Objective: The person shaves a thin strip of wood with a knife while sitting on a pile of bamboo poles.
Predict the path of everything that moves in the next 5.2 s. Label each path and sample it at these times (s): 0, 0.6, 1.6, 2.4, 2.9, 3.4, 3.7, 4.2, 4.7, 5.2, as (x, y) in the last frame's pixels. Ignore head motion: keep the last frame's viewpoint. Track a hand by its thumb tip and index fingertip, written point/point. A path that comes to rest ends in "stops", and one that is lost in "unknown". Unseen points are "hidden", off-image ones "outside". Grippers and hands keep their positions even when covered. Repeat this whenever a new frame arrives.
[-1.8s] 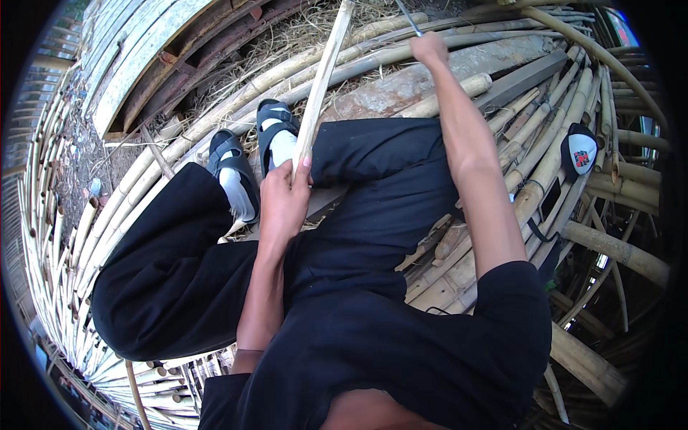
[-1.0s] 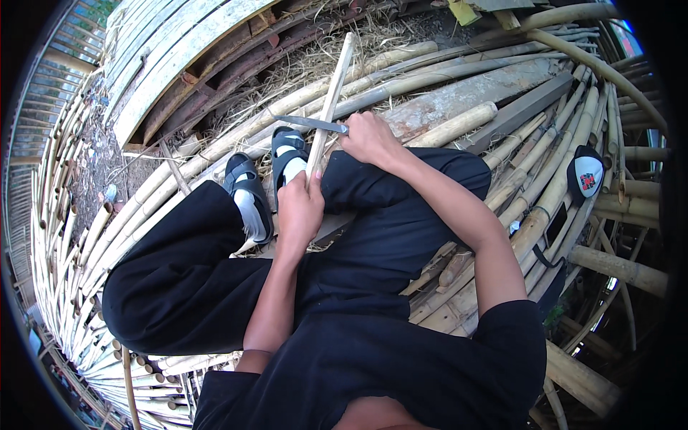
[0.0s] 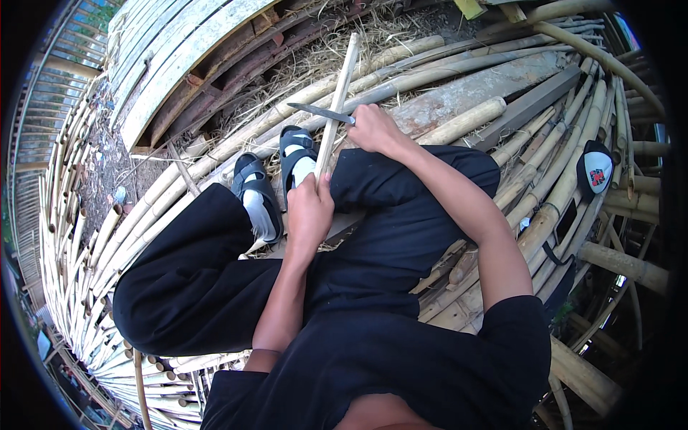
thin pale bamboo strip: (331, 127) (316, 134) (305, 116) (327, 153) (323, 136) (324, 123) (318, 109) (301, 96) (315, 99) (317, 107)
knife with black handle: (334, 115) (327, 124) (358, 77) (399, 57) (362, 75) (375, 48) (349, 57) (347, 56) (333, 73) (333, 94)
left hand: (325, 175)/(318, 190) (315, 173)/(310, 192) (302, 168)/(303, 187) (309, 235)/(307, 243) (317, 194)/(316, 203) (309, 203)/(311, 218) (302, 180)/(305, 196) (293, 136)/(299, 156) (316, 131)/(321, 148) (318, 131)/(318, 144)
right hand: (353, 128)/(361, 128) (351, 129)/(358, 128) (351, 78)/(349, 104) (372, 50)/(376, 69) (339, 81)/(354, 96) (349, 51)/(359, 68) (345, 57)/(338, 78) (341, 71)/(345, 87) (337, 90)/(348, 95) (341, 104)/(353, 112)

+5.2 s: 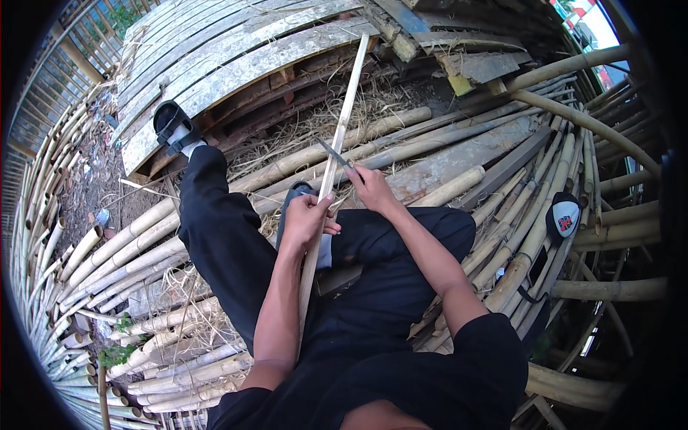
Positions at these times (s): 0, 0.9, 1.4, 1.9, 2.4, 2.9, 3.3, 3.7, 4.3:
thin pale bamboo strip: (330, 172) (330, 190) (325, 185) (324, 181) (321, 182) (314, 177) (327, 174) (303, 169) (316, 173)
knife with black handle: (341, 160) (343, 182) (340, 173) (349, 137) (329, 176) (334, 149) (352, 121) (319, 151) (337, 131)
left hand: (330, 193)/(327, 205) (345, 209)/(340, 220) (337, 205)/(335, 210) (337, 203)/(333, 209) (334, 204)/(329, 213) (325, 201)/(320, 208) (336, 205)/(329, 213) (320, 199)/(313, 206) (326, 203)/(318, 211)
right hand: (349, 170)/(356, 179) (341, 190)/(353, 198) (343, 172)/(346, 178) (357, 146)/(364, 146) (336, 183)/(342, 188) (322, 161)/(324, 172) (348, 139)/(354, 142) (316, 169)/(323, 179) (324, 156)/(325, 165)

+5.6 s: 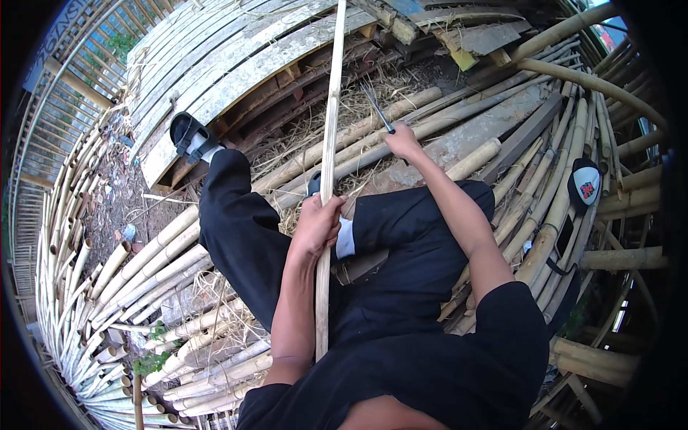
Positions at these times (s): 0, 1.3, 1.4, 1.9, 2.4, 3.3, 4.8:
thin pale bamboo strip: (328, 161) (354, 175) (353, 183) (343, 194) (348, 197) (347, 202) (352, 210)
knife with black handle: (382, 115) (373, 134) (371, 138) (360, 154) (353, 142) (349, 216) (373, 151)
left hand: (345, 199)/(337, 210) (350, 251)/(350, 259) (348, 262)/(349, 272) (338, 272)/(343, 279) (343, 265)/(350, 275) stops
right hand: (384, 133)/(391, 142) (358, 130)/(360, 144) (356, 136)/(359, 149) (345, 150)/(352, 163) (353, 155)/(363, 167) (370, 217)/(377, 213) (387, 168)/(394, 166)

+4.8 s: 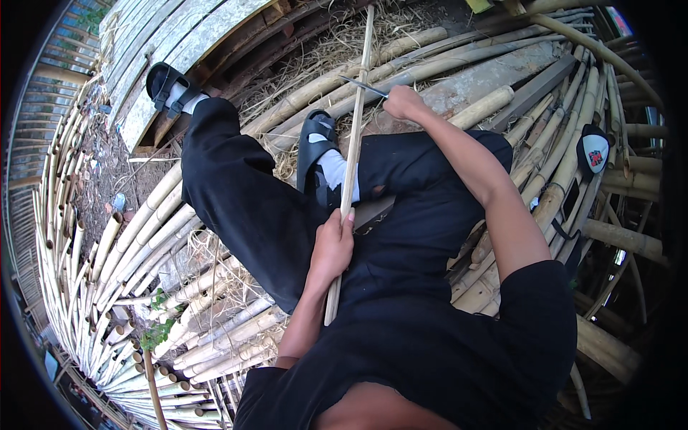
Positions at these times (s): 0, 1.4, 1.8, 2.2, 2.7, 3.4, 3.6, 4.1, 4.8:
thin pale bamboo strip: (353, 154) (342, 146) (348, 141) (347, 143) (346, 143) (348, 137) (347, 138) (344, 140) (342, 148)
knife with black handle: (373, 89) (358, 103) (359, 99) (350, 128) (344, 144) (355, 111) (355, 136) (351, 122) (359, 83)
left hand: (349, 214)/(347, 225) (339, 224)/(341, 236) (345, 212)/(348, 224) (341, 209)/(346, 224) (341, 208)/(345, 227) (342, 211)/(348, 230) (343, 213)/(348, 231) (341, 209)/(343, 229) (334, 199)/(339, 218)
right hand: (389, 108)/(396, 106) (365, 115)/(376, 123) (363, 115)/(371, 118) (361, 135)/(374, 139) (362, 151)/(369, 149) (374, 125)/(379, 123) (377, 145)/(384, 143) (371, 126)/(377, 122) (367, 99)/(374, 96)

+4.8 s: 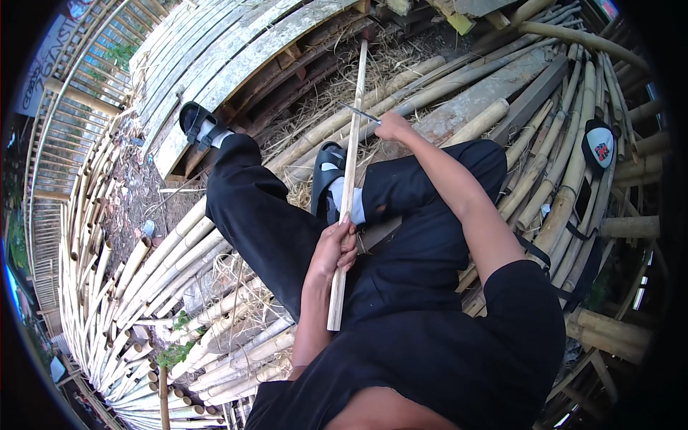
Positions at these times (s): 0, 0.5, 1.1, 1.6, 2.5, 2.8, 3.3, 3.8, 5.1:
thin pale bamboo strip: (350, 170) (336, 161) (334, 150) (335, 149) (335, 144) stops
knife with black handle: (369, 116) (357, 118) (353, 110) (360, 101) (361, 101) (363, 101) (355, 116) (344, 128) (359, 98)
left hand: (345, 216)/(350, 233) (325, 206)/(332, 222) (319, 205)/(324, 225) (318, 209)/(321, 229) stops
right hand: (377, 130)/(384, 127) (369, 127)/(377, 133) (366, 114)/(374, 121) (368, 103)/(380, 109) (372, 111)/(380, 107) (370, 109)/(377, 104) (364, 123)/(373, 118) (364, 123)/(372, 117) (377, 108)/(380, 102)

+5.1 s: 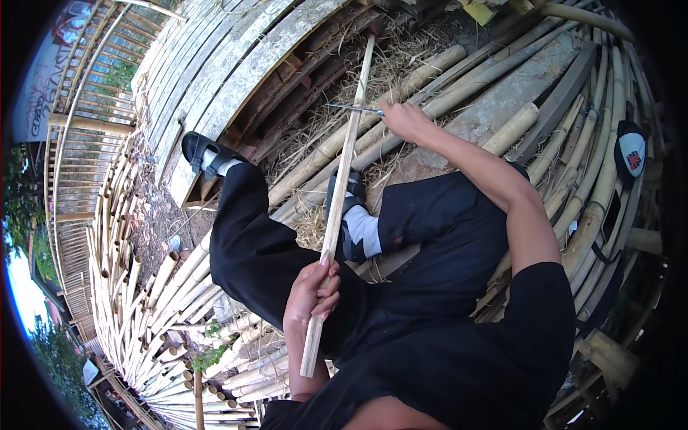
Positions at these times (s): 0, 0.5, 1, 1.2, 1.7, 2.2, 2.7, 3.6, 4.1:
knife with black handle: (365, 110) (365, 114) (359, 152) (374, 110) (368, 120) (352, 173) (356, 149) (352, 147) (348, 153)
right hand: (386, 119)/(389, 112) (385, 125)/(392, 119) (385, 148)/(393, 138) (390, 122)/(400, 118) (381, 141)/(389, 129) (372, 165)/(382, 153) (370, 154)/(383, 153) (371, 159)/(378, 151) (366, 167)/(373, 159)

